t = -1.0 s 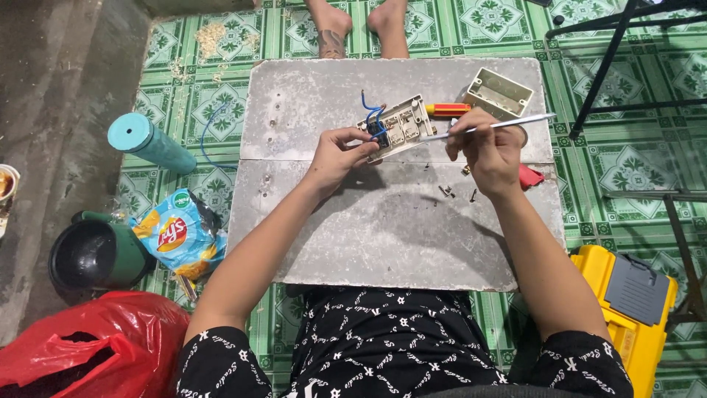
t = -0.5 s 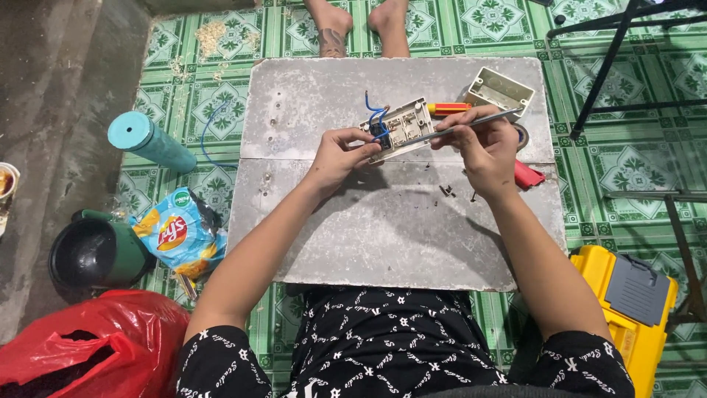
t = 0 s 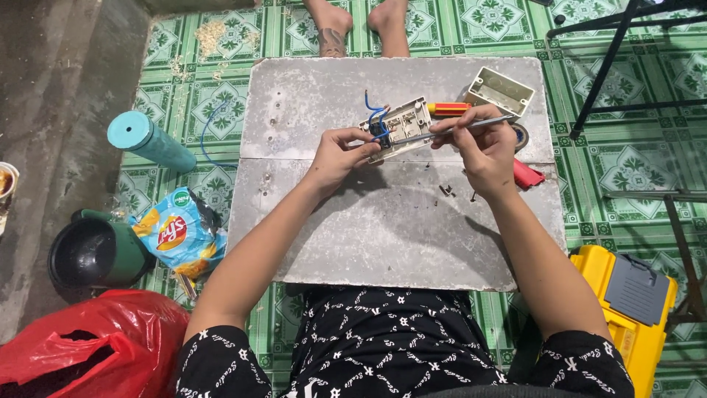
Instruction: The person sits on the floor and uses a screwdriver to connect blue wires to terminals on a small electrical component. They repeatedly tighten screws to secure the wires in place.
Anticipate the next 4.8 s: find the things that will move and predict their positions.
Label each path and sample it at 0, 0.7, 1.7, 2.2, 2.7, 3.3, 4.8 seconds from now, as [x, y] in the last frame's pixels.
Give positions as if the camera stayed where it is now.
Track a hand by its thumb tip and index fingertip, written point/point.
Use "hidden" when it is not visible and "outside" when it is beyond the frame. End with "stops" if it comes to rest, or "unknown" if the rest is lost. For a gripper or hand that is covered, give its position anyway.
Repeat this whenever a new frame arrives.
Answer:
right hand: [456, 125]/[462, 123] [448, 128]/[458, 126] [440, 130]/[451, 128] [440, 128]/[485, 90] [465, 119]/[480, 86] [456, 121]/[471, 107] [454, 124]/[461, 124]

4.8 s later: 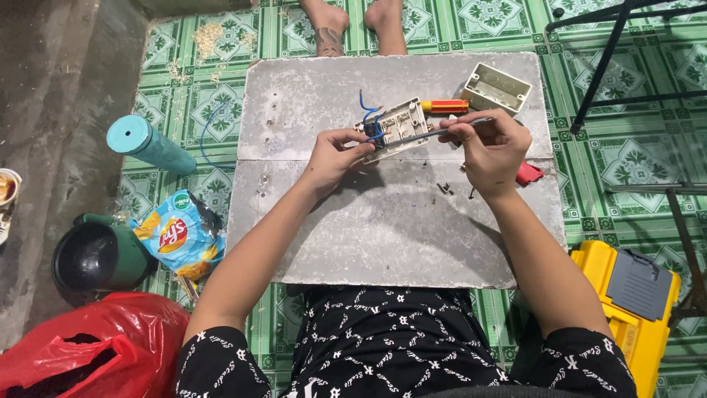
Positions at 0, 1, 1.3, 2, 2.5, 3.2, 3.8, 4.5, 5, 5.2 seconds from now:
white socket plate with blue wires: [395, 129] [382, 126] [380, 145] [380, 148] stops
thin silver screwdriver: [436, 133] [426, 137] [423, 160] [417, 163] [418, 161] [418, 161] [417, 160] [410, 162] stops
left hand: [375, 144]/[372, 139] [365, 141]/[361, 134] [364, 157]/[365, 144] stops
right hand: [449, 122]/[457, 121] [439, 141]/[441, 134] [437, 168]/[429, 158] [426, 172]/[424, 162] [422, 166]/[421, 157] [424, 164]/[422, 156] [424, 166]/[417, 154] [417, 165]/[407, 161] stops

